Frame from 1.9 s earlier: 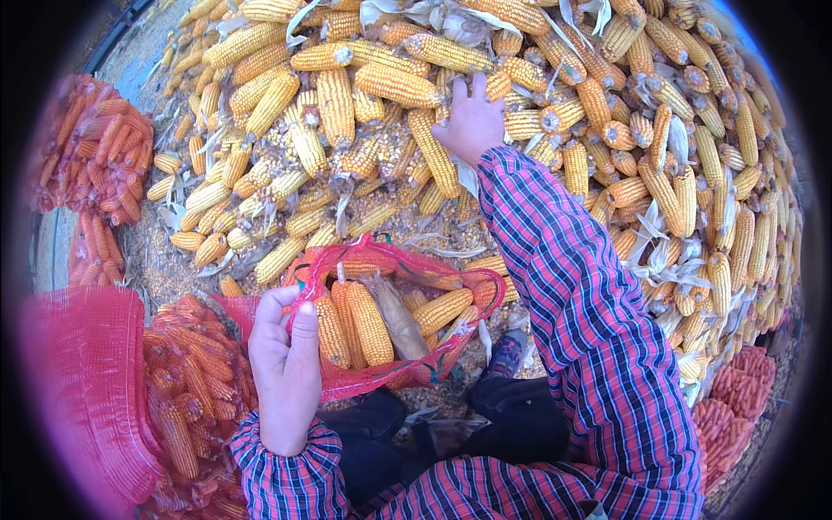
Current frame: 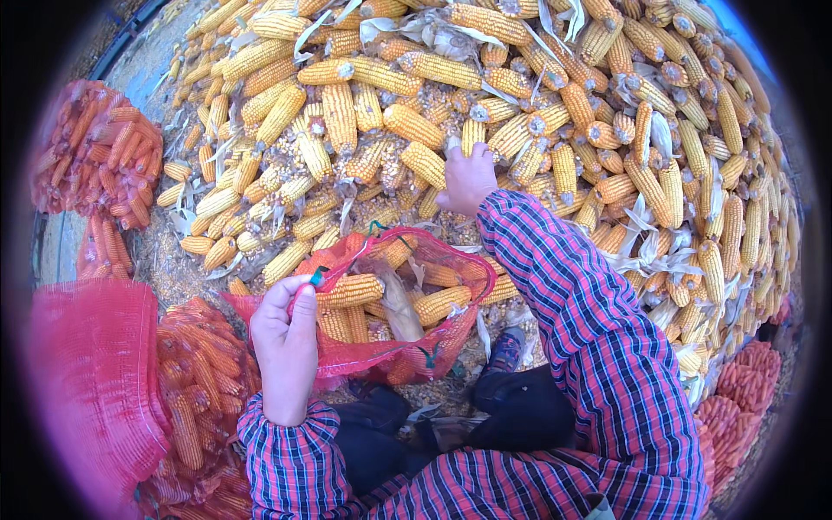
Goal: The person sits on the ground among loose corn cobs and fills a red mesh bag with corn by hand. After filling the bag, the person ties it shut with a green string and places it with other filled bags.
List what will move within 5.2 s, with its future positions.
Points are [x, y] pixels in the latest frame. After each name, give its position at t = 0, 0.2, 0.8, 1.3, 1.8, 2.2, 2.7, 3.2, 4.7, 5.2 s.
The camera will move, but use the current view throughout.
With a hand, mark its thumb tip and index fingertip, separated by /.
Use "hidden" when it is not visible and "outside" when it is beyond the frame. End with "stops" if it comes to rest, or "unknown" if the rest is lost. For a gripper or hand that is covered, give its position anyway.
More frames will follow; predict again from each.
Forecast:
red mesh bag with green drawstring: [383, 305] [390, 308] [383, 301] [376, 315] [372, 301] [374, 312] [294, 354] [368, 324] [350, 311] [340, 279]
corn cob in white husk: hidden hidden hidden [390, 275] [363, 302] [363, 302] [363, 302] hidden hidden hidden
long yellow corn cob: [426, 165] [447, 190] [449, 247] hidden hidden hidden hidden hidden hidden hidden
yellow corn cob: hidden hidden hidden hidden [446, 231] [358, 324] [333, 372] hidden hidden hidden
left hand: [307, 288]/[315, 282] [317, 293]/[311, 283] [312, 298]/[315, 305] [265, 279]/[281, 269] [280, 289]/[288, 274] [269, 284]/[280, 270] [121, 356]/[132, 334] [253, 303]/[258, 281] [243, 315]/[249, 287] [336, 307]/[330, 288]
right hand: [446, 191]/[459, 166] [452, 187]/[466, 161] [454, 161]/[460, 144] [445, 245]/[431, 254] [449, 254]/[463, 241] [431, 276]/[438, 245] [397, 321]/[400, 327] [483, 336]/[485, 332] [400, 259]/[388, 245] [387, 187]/[402, 190]

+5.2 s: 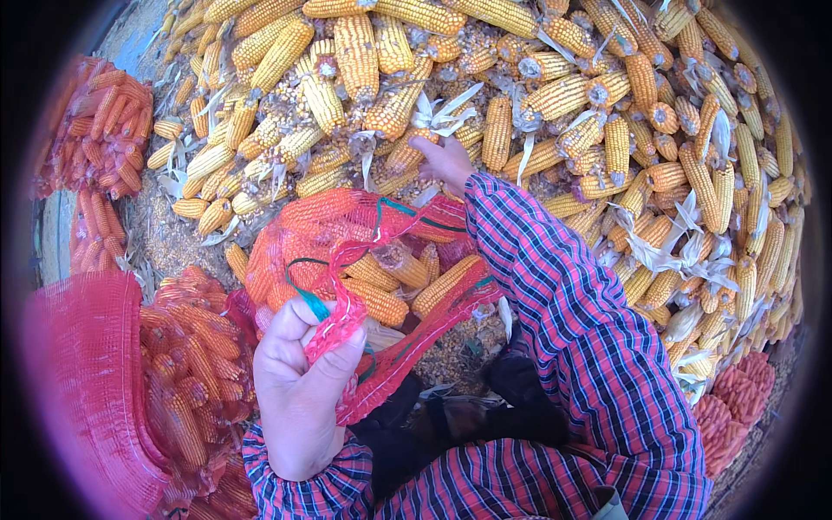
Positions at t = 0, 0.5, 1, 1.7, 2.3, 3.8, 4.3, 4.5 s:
red mesh bag with green drawstring: [358, 286] [370, 305] [388, 285] [379, 319] [323, 340] [359, 322] [395, 302] [381, 300]
orange corn cob with loose husk: [410, 152] [369, 320] [369, 320] hidden hidden hidden hidden hidden
large-kernel corn cob with husk scrap: hidden hidden [460, 199] [572, 263] [334, 293] [415, 294] stops
yellow corn cob with husk scrap: hidden hidden hidden hidden hidden hidden [551, 153] [375, 306]
left hand: [353, 328]/[343, 297] [219, 311]/[241, 263] [280, 302]/[300, 260] [289, 268]/[304, 235] [146, 307]/[158, 267] [158, 375]/[165, 331] [267, 308]/[287, 257] [253, 303]/[258, 259]
right hand: [410, 141]/[426, 145] [443, 242]/[424, 217] [470, 218]/[480, 195] [602, 328]/[523, 194] [358, 314]/[354, 248] [447, 174]/[456, 141] [520, 155]/[544, 135] [437, 242]/[430, 173]

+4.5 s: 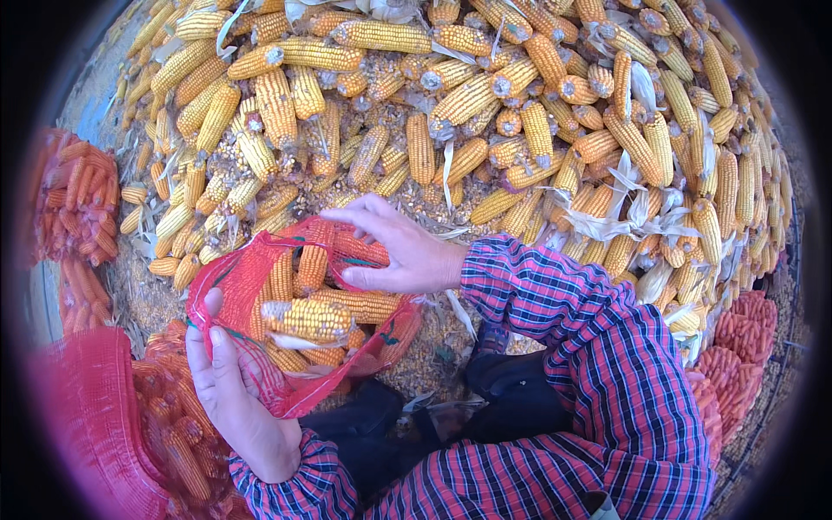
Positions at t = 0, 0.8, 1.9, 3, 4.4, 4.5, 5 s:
red mesh bag with green drawstring: [309, 312] [301, 320] [301, 315] [326, 302] [332, 285] stops
yellow corn cob with husk scrap: [309, 318] [271, 338] hidden hidden hidden hidden hidden
yellow corn cob with pale stub: [465, 100] [333, 278] hidden hidden hidden hidden hidden
mottled yellow corn cob: [368, 153] [368, 153] [350, 328] hidden hidden hidden hidden
short yellow corn cob: hidden hidden hidden hidden [422, 198] [377, 249] [316, 316]
left hand: [208, 324]/[210, 291] [215, 330]/[217, 294] [226, 331]/[226, 298] [244, 323]/[245, 292] stops
right hand: [366, 258]/[349, 198] [369, 243]/[362, 203] [387, 204]/[384, 187] [440, 220]/[435, 197] [419, 211]/[427, 187] [407, 221]/[400, 208] [432, 189]/[451, 181]

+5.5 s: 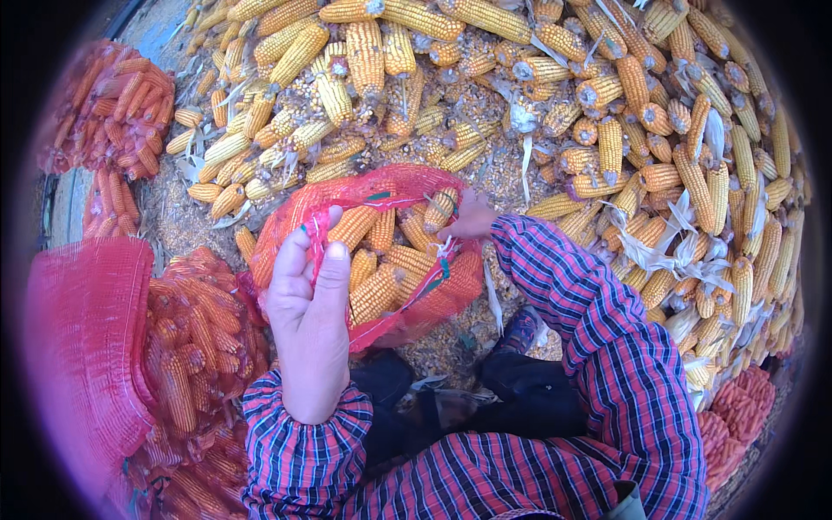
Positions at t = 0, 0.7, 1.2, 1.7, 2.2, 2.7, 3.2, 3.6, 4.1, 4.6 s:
red mesh bag with green drawstring: [370, 257] [308, 306] [352, 260] [358, 268] hidden [201, 479] hidden [294, 463] hidden [267, 477]
left hand: [335, 246]/[336, 216] [171, 293]/[157, 295] [360, 312]/[327, 282] [385, 306]/[377, 306] unknown
right hand: [441, 229]/[470, 193] [499, 216]/[489, 223] [512, 202]/[495, 185] [505, 276]/[526, 287] outside outside unknown

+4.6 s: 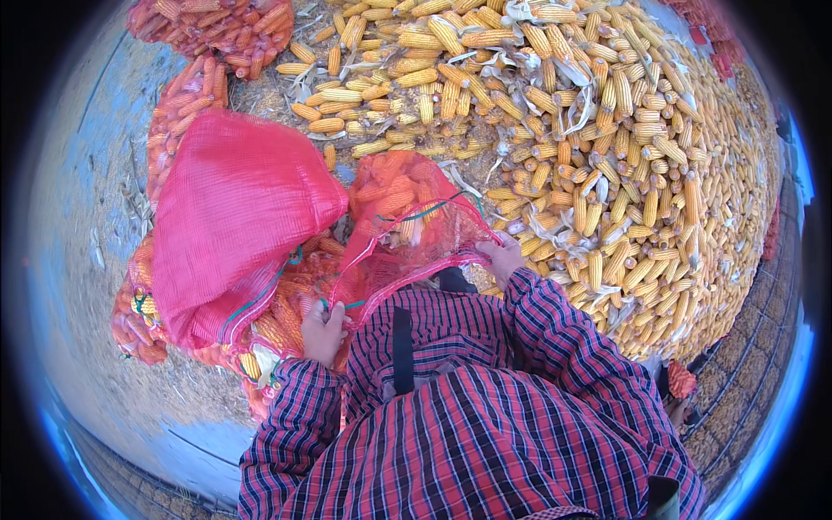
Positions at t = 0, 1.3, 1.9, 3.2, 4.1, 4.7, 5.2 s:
red mesh bag with green drawstring: [403, 231] [400, 254] [386, 262] [401, 258] [411, 226] [428, 218] [413, 189]
left hand: [343, 308]/[332, 304] [324, 289]/[313, 295] [297, 311]/[298, 303] [315, 311]/[316, 311] [314, 218]/[327, 215] [370, 223]/[366, 203] [327, 185]/[337, 182]
right hand: [479, 246]/[480, 236] [482, 279]/[490, 268] [467, 343]/[467, 341] [460, 318]/[467, 309] [524, 238]/[517, 232] [521, 222]/[511, 214] [494, 181]/[475, 174]

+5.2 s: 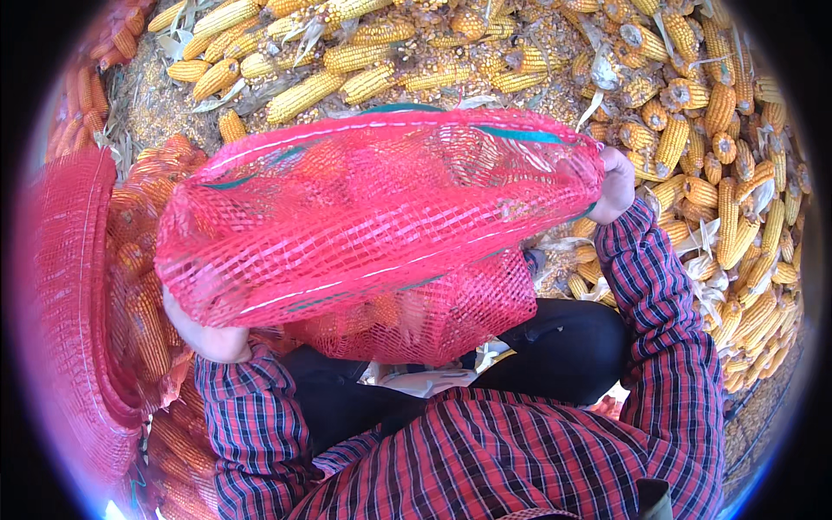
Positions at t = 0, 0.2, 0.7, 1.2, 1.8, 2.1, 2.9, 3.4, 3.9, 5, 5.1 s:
red mesh bag with green drawstring: [383, 227] [371, 240] [378, 241] [365, 336] [421, 234] [432, 253] [407, 289] [418, 298] [428, 283] [367, 285] [368, 287]
pale yellow corn cob with reddish tip: outside outside outside outside outside outside outside outside [561, 94] hidden hidden
thick orange corn cob: outside outside outside outside outside outside outside outside [454, 235] [407, 327] [407, 327]
left hand: [159, 265]/[157, 268] [112, 342]/[120, 316] [125, 387]/[136, 316] outside/[351, 424] [177, 357]/[135, 335] [327, 247]/[310, 217] [310, 266]/[316, 242] [297, 307]/[329, 325] [324, 283]/[274, 196] [274, 328]/[237, 243] [279, 327]/[241, 241]
right hand: [608, 163]/[562, 144] [564, 161]/[527, 152] [643, 103]/[641, 47] [470, 249]/[474, 191] [606, 145]/[572, 123] [597, 230]/[528, 186] [399, 11]/outside outside [663, 165]/[528, 103] [379, 30]/[369, 28] [373, 27]/[371, 30]

